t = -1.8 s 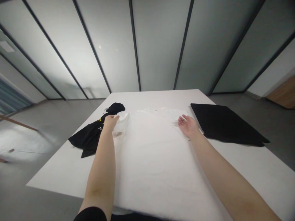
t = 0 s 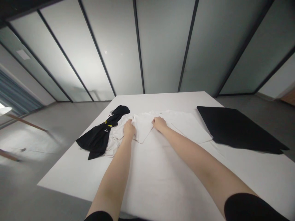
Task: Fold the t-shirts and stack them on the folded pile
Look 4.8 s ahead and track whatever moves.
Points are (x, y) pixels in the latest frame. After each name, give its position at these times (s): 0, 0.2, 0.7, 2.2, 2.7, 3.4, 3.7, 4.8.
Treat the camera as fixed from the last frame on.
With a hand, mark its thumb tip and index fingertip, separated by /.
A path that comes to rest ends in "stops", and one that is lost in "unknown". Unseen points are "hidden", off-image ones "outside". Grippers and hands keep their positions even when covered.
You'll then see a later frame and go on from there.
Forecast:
left hand: (131, 125)/(132, 120) (133, 125)/(133, 122) (141, 127)/(142, 122) (150, 129)/(149, 130) (151, 132)/(147, 129) (146, 125)/(147, 129) (148, 129)/(148, 124) (154, 144)/(147, 134)
right hand: (153, 121)/(153, 122) (155, 118)/(154, 118) (164, 117)/(163, 115) (174, 128)/(176, 122) (179, 122)/(177, 121) (178, 124)/(177, 122) (178, 124)/(176, 122) (184, 141)/(185, 133)

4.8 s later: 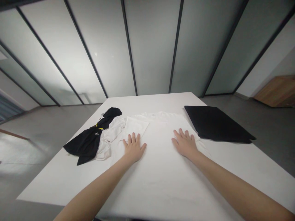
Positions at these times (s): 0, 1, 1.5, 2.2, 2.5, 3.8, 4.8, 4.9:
white t-shirt: (157, 157) (156, 145) (155, 145) (156, 145) (156, 145) (157, 148) (153, 149) (153, 149)
left hand: (145, 144)/(138, 135) (138, 126)/(135, 121) (122, 125)/(119, 123) (138, 128)/(134, 123) (136, 129)/(133, 125) (135, 128)/(129, 129) (187, 136)/(184, 132) (187, 133)/(186, 132)
right hand: (173, 139)/(174, 131) (165, 122)/(166, 118) (172, 123)/(172, 121) (171, 123)/(173, 120) (174, 127)/(178, 121) (191, 136)/(194, 134) (193, 141)/(192, 142) (190, 138)/(190, 141)

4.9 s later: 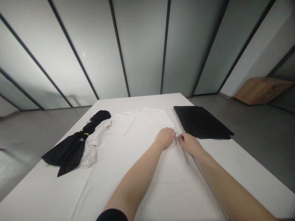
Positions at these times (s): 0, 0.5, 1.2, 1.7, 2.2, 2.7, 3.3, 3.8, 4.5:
white t-shirt: (144, 151) (141, 150) (136, 151) (134, 152) (133, 152) stops
left hand: (175, 133)/(174, 132) (170, 125)/(175, 127) (153, 122)/(154, 123) (149, 124)/(149, 122) (148, 123)/(146, 120) (141, 120)/(143, 117) (143, 120)/(145, 116) (140, 119)/(141, 116) (151, 130)/(148, 124)
right hand: (179, 137)/(179, 140) (170, 141)/(166, 135) (167, 164)/(153, 152) (176, 191)/(157, 180) (170, 207)/(165, 196) (165, 197)/(152, 193) (159, 203)/(152, 200) outside/(151, 210) (155, 159)/(153, 151)

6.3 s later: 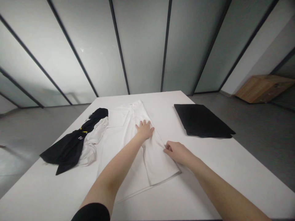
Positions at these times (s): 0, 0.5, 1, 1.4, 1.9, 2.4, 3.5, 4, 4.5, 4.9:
white t-shirt: (132, 141) (134, 141) (133, 141) (132, 141) (133, 142) (133, 142) (133, 151) stops
left hand: (153, 127)/(150, 122) (152, 124)/(150, 124) (160, 132)/(156, 123) (158, 127)/(151, 120) (156, 124)/(150, 118) (155, 123)/(151, 118) (172, 161)/(165, 152) (176, 174)/(167, 155) (186, 203)/(174, 164) (177, 174)/(168, 160)
right hand: (165, 150)/(167, 151) (166, 143)/(163, 144) (158, 173)/(153, 149) (152, 156)/(156, 144) (146, 164)/(153, 144) (150, 166)/(147, 152) (163, 137)/(163, 142) (153, 141)/(150, 137) (143, 134)/(143, 125) (149, 123)/(146, 122)

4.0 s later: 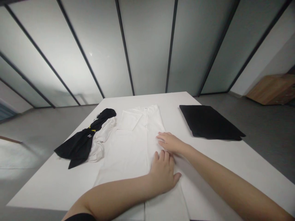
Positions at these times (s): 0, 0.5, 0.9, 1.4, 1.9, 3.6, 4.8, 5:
white t-shirt: (138, 150) (138, 150) (138, 150) (139, 150) (133, 155) (136, 153) (135, 146) (135, 145)
left hand: (182, 174)/(172, 155) (192, 203)/(179, 164) (183, 174)/(173, 160) (162, 131)/(157, 125) (162, 151)/(157, 141) (164, 145)/(161, 136) (143, 121)/(146, 120) (144, 120)/(146, 119)
right hand: (158, 141)/(155, 137) (148, 134)/(148, 125) (154, 124)/(151, 122) (171, 114)/(165, 117) (149, 134)/(146, 130) (163, 118)/(160, 118) (153, 142)/(149, 134) (151, 142)/(149, 135)

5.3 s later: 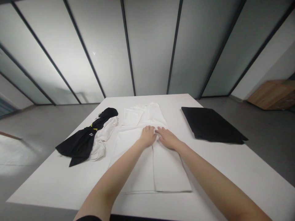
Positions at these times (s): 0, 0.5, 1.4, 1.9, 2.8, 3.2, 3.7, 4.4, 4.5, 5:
white t-shirt: (144, 141) (148, 142) (152, 141) (151, 145) (153, 134) (153, 144) (154, 146) stops
left hand: (155, 134)/(154, 129) (140, 150)/(138, 140) (140, 147)/(138, 152) (143, 148)/(141, 153) (142, 152)/(142, 138) (143, 147)/(144, 143) (138, 144)/(135, 136) (136, 143)/(133, 135) stops
right hand: (160, 138)/(155, 131) (168, 137)/(161, 133) (158, 128)/(158, 121) (156, 130)/(158, 123) (158, 119)/(159, 118) (157, 131)/(159, 124) (160, 132)/(163, 126) (166, 130)/(168, 123) (165, 131)/(165, 125) (163, 133)/(164, 127)

